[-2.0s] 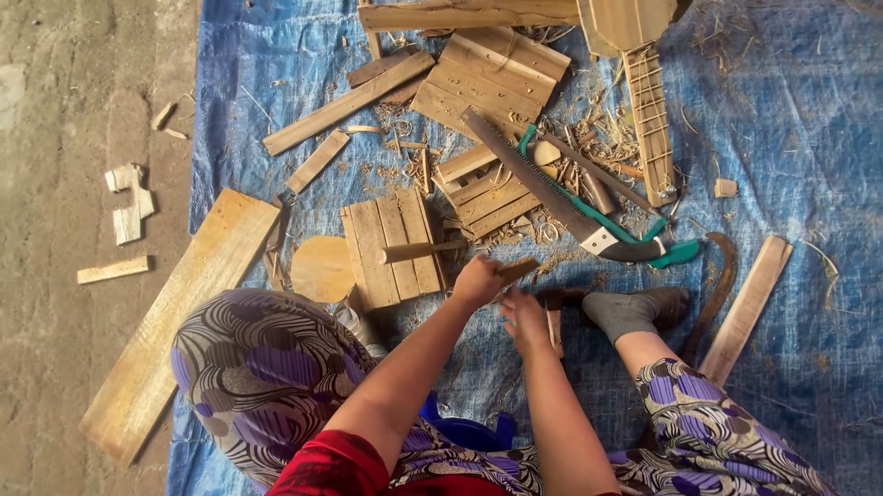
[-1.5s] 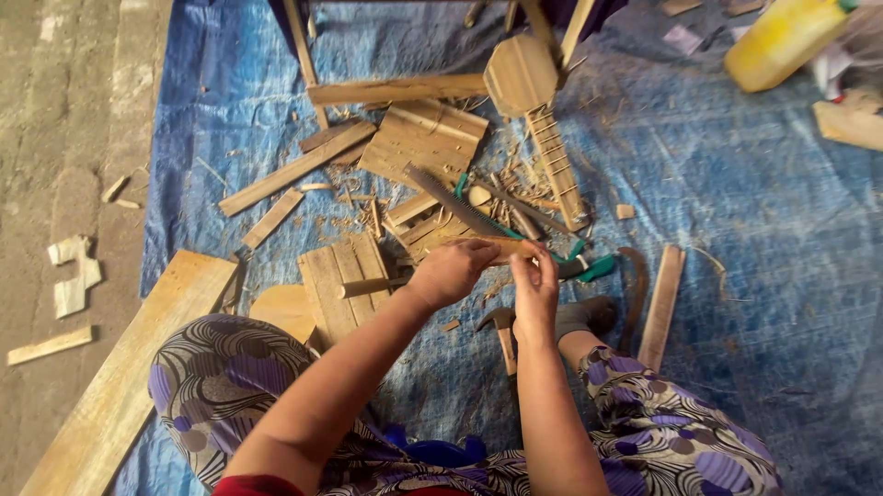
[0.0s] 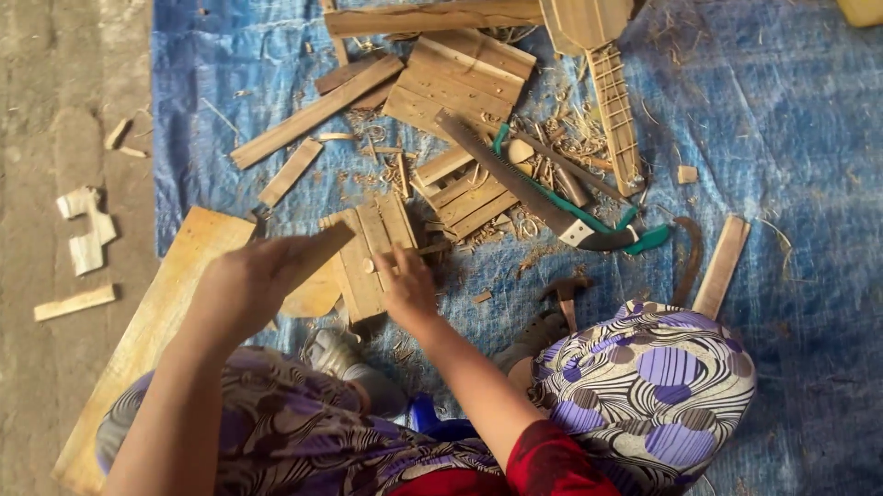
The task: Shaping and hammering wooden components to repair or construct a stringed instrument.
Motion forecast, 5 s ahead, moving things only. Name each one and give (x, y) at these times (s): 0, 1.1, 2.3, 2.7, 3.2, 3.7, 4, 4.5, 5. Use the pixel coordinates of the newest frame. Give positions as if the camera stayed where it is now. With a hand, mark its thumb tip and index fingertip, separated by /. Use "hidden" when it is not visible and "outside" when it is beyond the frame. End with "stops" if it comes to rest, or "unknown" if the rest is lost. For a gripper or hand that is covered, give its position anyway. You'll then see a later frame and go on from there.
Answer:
octagonal wooden piece: (312, 254) (359, 258) (344, 226) (360, 228) (371, 228) stops
long-handled curved billhook knife: (686, 276) (686, 276) (597, 179) (406, 252) (388, 256) (395, 253) (393, 260) (405, 244) (397, 254)
wooden-handled chisel: (400, 256) (422, 293) stops
left hand: (308, 264)/(305, 244) (357, 267)/(359, 256) (346, 235)/(332, 241) (348, 240)/(350, 243) stops
right hand: (392, 282)/(376, 250) (538, 279)/(546, 267) (591, 232)/(607, 220) (444, 274)/(442, 262) (434, 274)/(449, 274) (435, 271)/(458, 271) (432, 276)/(456, 273) (445, 267)/(467, 267) (438, 272)/(461, 270)

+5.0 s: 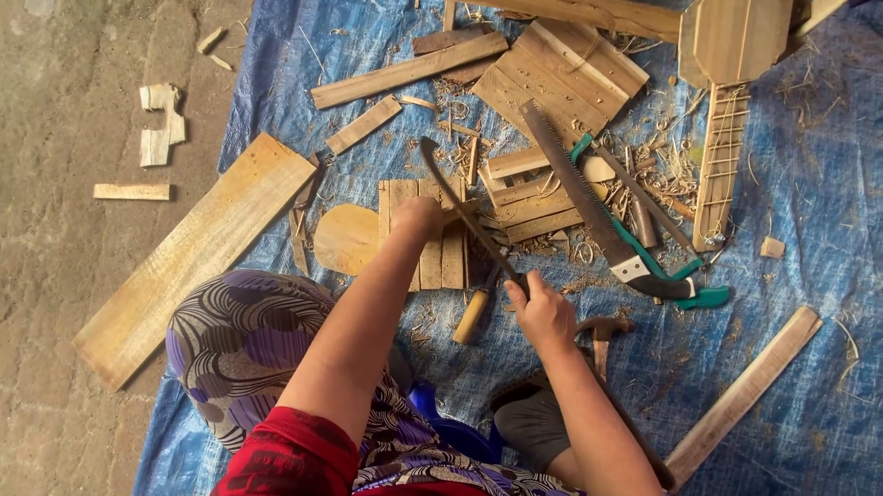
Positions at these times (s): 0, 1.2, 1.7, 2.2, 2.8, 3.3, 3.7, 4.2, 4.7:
octagonal wooden piece: (448, 215) (457, 211) (454, 210) (452, 213) (455, 236) (455, 244) (449, 239) (447, 213) (447, 213)
long-handled curved billhook knife: (497, 255) (513, 250) (539, 257) (503, 261) (498, 266) (498, 267) (533, 251) (495, 264) (493, 262)
left hand: (433, 218)/(432, 224) (438, 223)/(434, 227) (442, 222)/(436, 228) (485, 253)/(441, 216) (445, 222)/(435, 188) (448, 232)/(437, 205) (452, 235)/(440, 219) (442, 218)/(438, 219) (448, 217)/(443, 224)
right hand: (509, 283)/(529, 289) (522, 280)/(540, 283) (546, 279)/(540, 298) (511, 278)/(507, 295) (510, 281)/(502, 304) (511, 283)/(504, 307) (534, 273)/(530, 289) (507, 295)/(524, 295) (498, 293)/(519, 291)

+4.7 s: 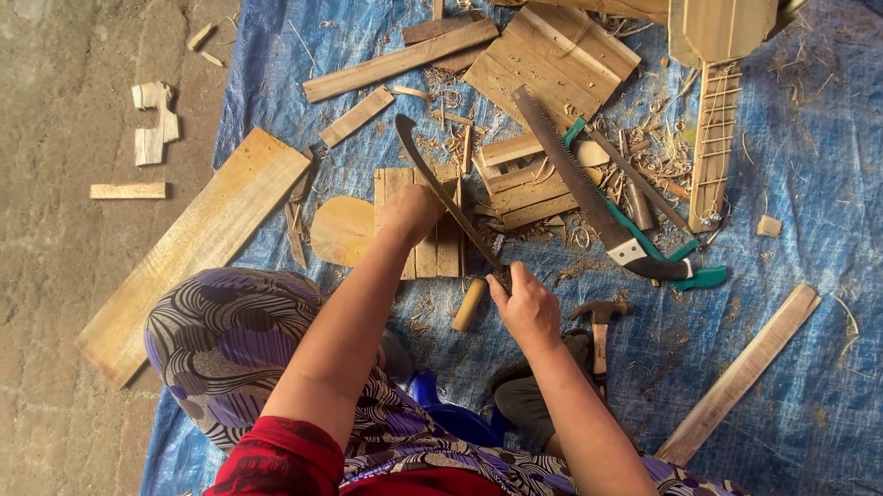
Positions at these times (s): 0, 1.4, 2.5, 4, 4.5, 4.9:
octagonal wooden piece: (436, 201) (437, 202) (435, 203) (436, 230) (411, 216) (403, 215)
long-handled curved billhook knife: (483, 248) (484, 243) (484, 240) (510, 239) (508, 250) (511, 261)
left hand: (436, 205)/(433, 213) (434, 207)/(429, 215) (441, 212)/(429, 219) (424, 212)/(431, 201) (429, 250)/(419, 216) (440, 246)/(404, 202)
right hand: (490, 279)/(511, 275) (492, 273)/(508, 270) (492, 268)/(511, 270) (514, 274)/(528, 285) (514, 284)/(523, 300) (516, 293)/(520, 311)

